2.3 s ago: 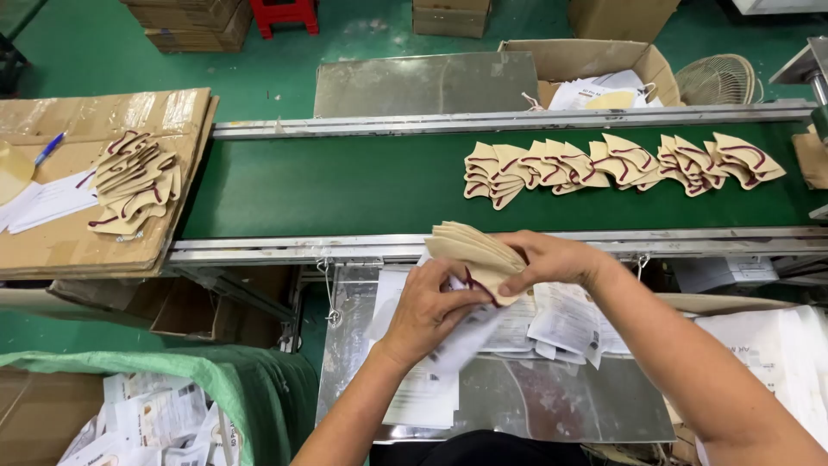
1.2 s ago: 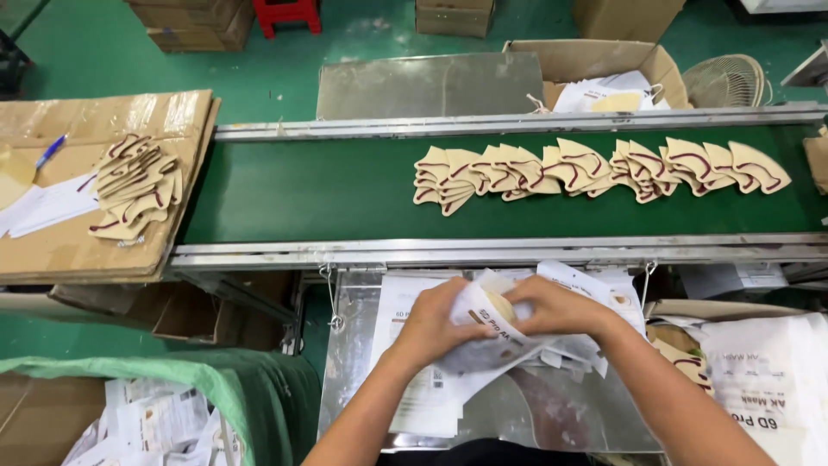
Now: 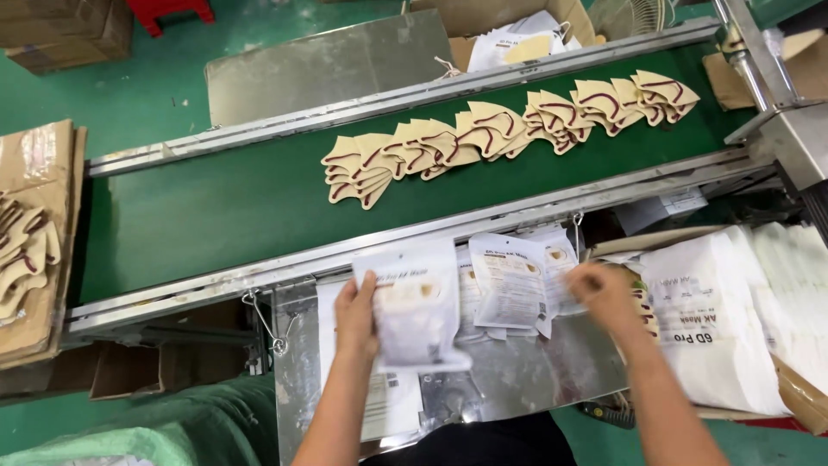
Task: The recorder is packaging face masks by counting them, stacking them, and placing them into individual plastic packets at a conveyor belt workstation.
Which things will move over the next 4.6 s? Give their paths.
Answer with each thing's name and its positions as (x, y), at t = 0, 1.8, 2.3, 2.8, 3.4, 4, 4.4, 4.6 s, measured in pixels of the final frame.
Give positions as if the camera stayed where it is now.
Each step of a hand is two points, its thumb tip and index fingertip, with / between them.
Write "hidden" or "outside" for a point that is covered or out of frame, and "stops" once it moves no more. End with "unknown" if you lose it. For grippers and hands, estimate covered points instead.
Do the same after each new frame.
stack of beige face masks: (440, 145) (440, 145) (325, 174) (326, 156) (399, 171) (392, 176) (385, 179) (365, 173)
left hand: (371, 273)/(378, 273) (111, 406)/(98, 391) (286, 166)/(251, 173) (319, 159)/(319, 168) (387, 151)/(380, 161) (399, 211)/(371, 134) (387, 210)/(373, 167) (379, 209)/(355, 153)
right hand: (567, 281)/(565, 283) (401, 212)/(402, 200) (387, 156)/(386, 142) (329, 199)/(327, 154) (427, 156)/(423, 147) (390, 201)/(386, 125) (373, 202)/(374, 156) (364, 198)/(365, 144)

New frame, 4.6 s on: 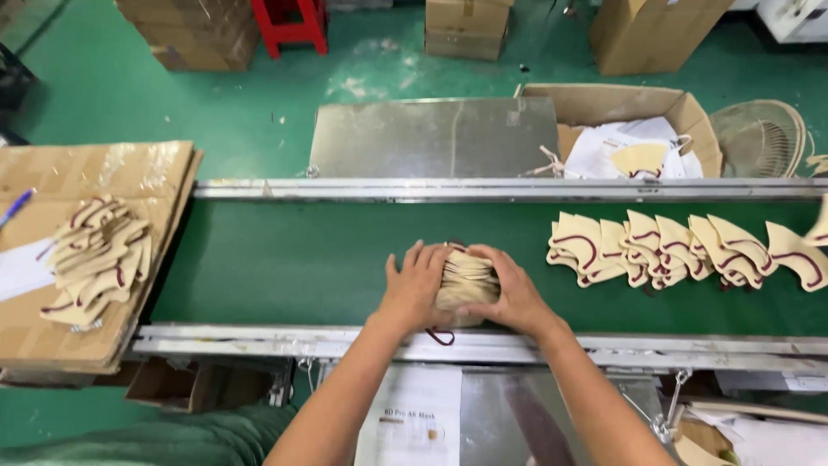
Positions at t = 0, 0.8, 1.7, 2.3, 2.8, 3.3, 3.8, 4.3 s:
stack of beige face masks: (466, 282) (460, 306) outside outside outside outside outside (561, 422)
white plastic mask packet: (414, 421) (414, 421) (414, 421) (414, 421) (414, 421) (414, 421) (414, 421) (450, 404)
left hand: (467, 317)/(455, 250) (470, 316)/(465, 250) outside/(509, 443) outside outside outside outside/(518, 465) (443, 436)/(442, 431)
right hand: (458, 310)/(472, 249) (447, 300)/(458, 264) outside/(520, 451) outside outside outside outside (558, 394)/(562, 368)

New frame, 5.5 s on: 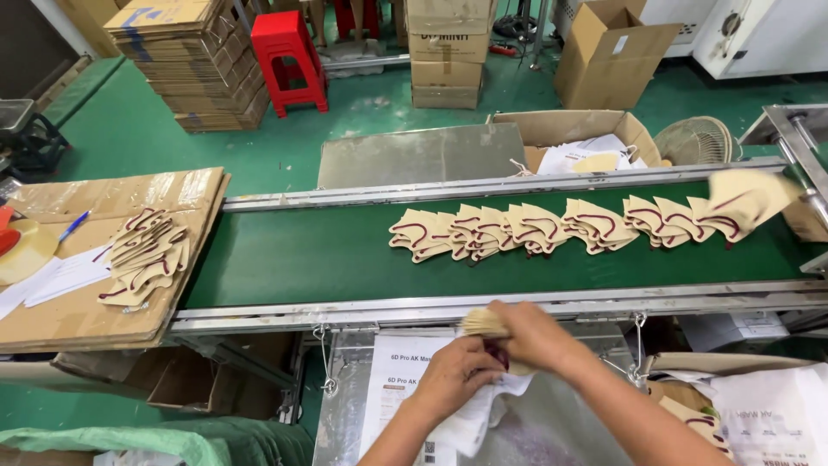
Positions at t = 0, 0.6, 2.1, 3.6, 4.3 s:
white plastic mask packet: (479, 404) (476, 368) (481, 415) hidden hidden
stack of beige face masks: (511, 230) (511, 230) (511, 230) (394, 178) (373, 203)
left hand: (498, 383)/(500, 374) (477, 355)/(449, 311) (469, 369)/(467, 368) (386, 205)/(353, 221) (370, 229)/(372, 247)
right hand: (498, 338)/(490, 314) (503, 354)/(489, 321) (470, 379)/(470, 369) (416, 248)/(426, 217) (425, 236)/(427, 226)

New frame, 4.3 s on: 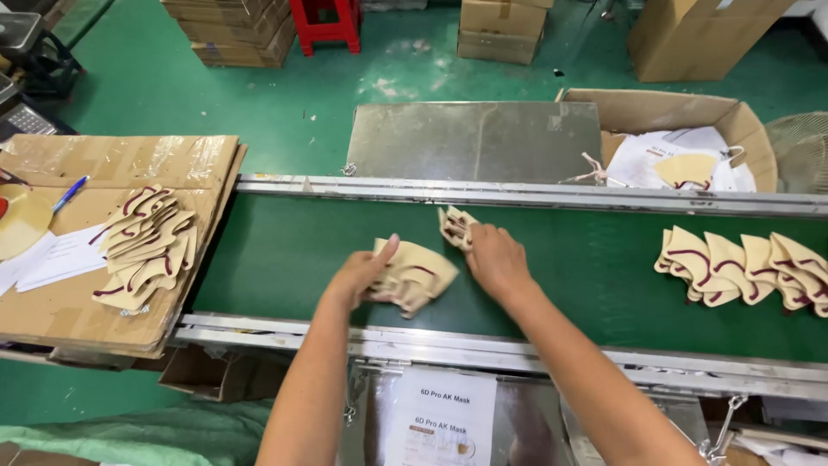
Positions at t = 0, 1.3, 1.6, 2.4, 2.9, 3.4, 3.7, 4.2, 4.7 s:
stack of beige face masks: (414, 272) (494, 356) (502, 461) outside outside outside outside outside outside
white plastic mask packet: (442, 438) (442, 438) (442, 438) (442, 438) (442, 438) (482, 452) (500, 457) (451, 462) outside
left hand: (396, 246)/(396, 265) (488, 327)/(475, 260) (424, 333)/(398, 292) outside/(514, 462) outside/(452, 431) outside outside outside outside
right hand: (464, 263)/(468, 249) (489, 303)/(490, 277) (516, 315)/(496, 309) outside outside/(537, 458) (551, 439)/(549, 403) outside/(513, 432) outside outside/(519, 436)

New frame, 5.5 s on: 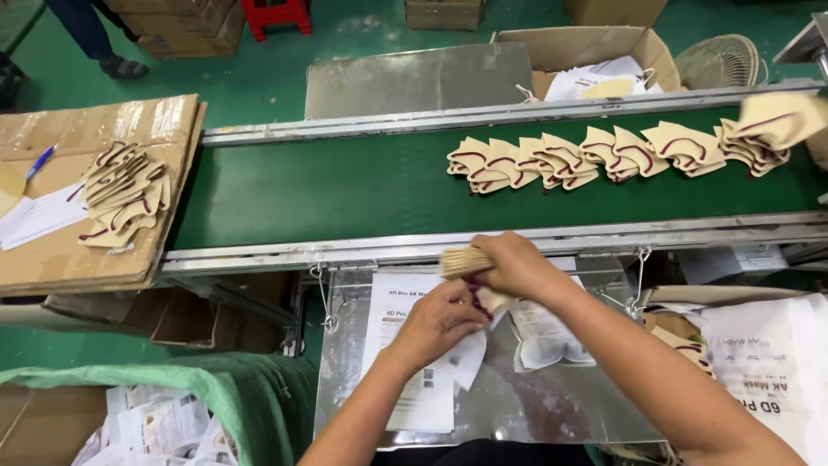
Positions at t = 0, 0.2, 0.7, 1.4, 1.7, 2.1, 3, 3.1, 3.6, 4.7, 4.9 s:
stack of beige face masks: (474, 274) (462, 263) (470, 274) (493, 313) (510, 323) hidden hidden hidden hidden hidden hidden
white plastic mask packet: (463, 347) (445, 319) (469, 326) (471, 354) (494, 345) (480, 336) (454, 350) (461, 353) (511, 314) stops
stack of beige face masks: (582, 158) (582, 158) (582, 158) (582, 158) (582, 158) (582, 158) (582, 158) (582, 158) (453, 137) (408, 137) (447, 125)
left hand: (478, 330)/(481, 318) (468, 315)/(469, 304) (478, 324)/(486, 317) (482, 337)/(462, 314) (498, 336)/(475, 309) (476, 312)/(466, 302) (442, 295)/(445, 301) (447, 292)/(450, 298) (498, 305)/(481, 269) (409, 165)/(408, 171) (453, 189)/(444, 146)
right hand: (474, 282)/(469, 259) (473, 285)/(461, 248) (488, 298)/(466, 269) (508, 340)/(492, 324) (510, 336)/(511, 332) (495, 324)/(484, 315) (480, 349)/(478, 347) (495, 345)/(492, 344) (548, 164)/(545, 140) (421, 218)/(421, 166) (464, 186)/(478, 122)

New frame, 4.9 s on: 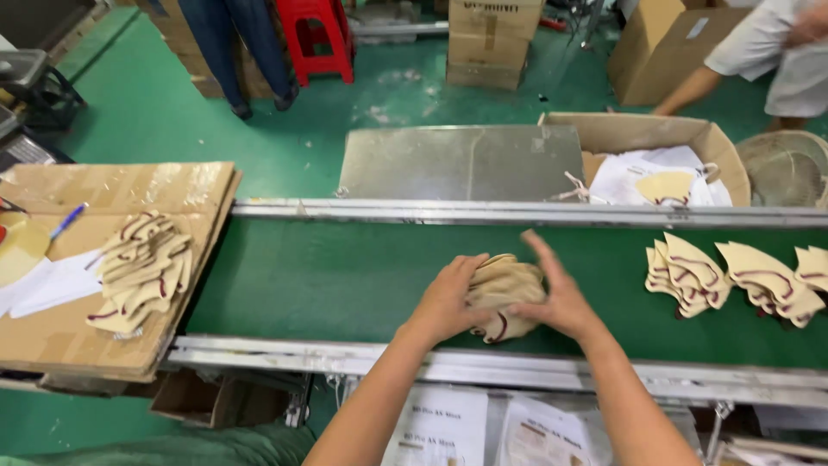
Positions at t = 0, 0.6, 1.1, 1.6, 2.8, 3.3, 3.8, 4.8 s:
stack of beige face masks: (502, 295) (545, 285) (512, 297) (468, 311) (479, 329) (501, 381) outside outside
white plastic mask packet: (440, 434) (440, 434) (440, 434) (440, 434) (440, 434) (440, 434) outside outside
left hand: (489, 311)/(481, 257) (515, 317)/(503, 262) (499, 323)/(494, 265) (474, 329)/(467, 271) (488, 331)/(480, 276) (406, 377)/(402, 380) outside/(455, 465) outside
right hand: (504, 312)/(524, 236) (510, 305)/(524, 257) (497, 282)/(514, 251) (465, 313)/(479, 264) (480, 340)/(490, 289) (534, 335)/(525, 318) (532, 418)/(530, 383) outside/(499, 417)

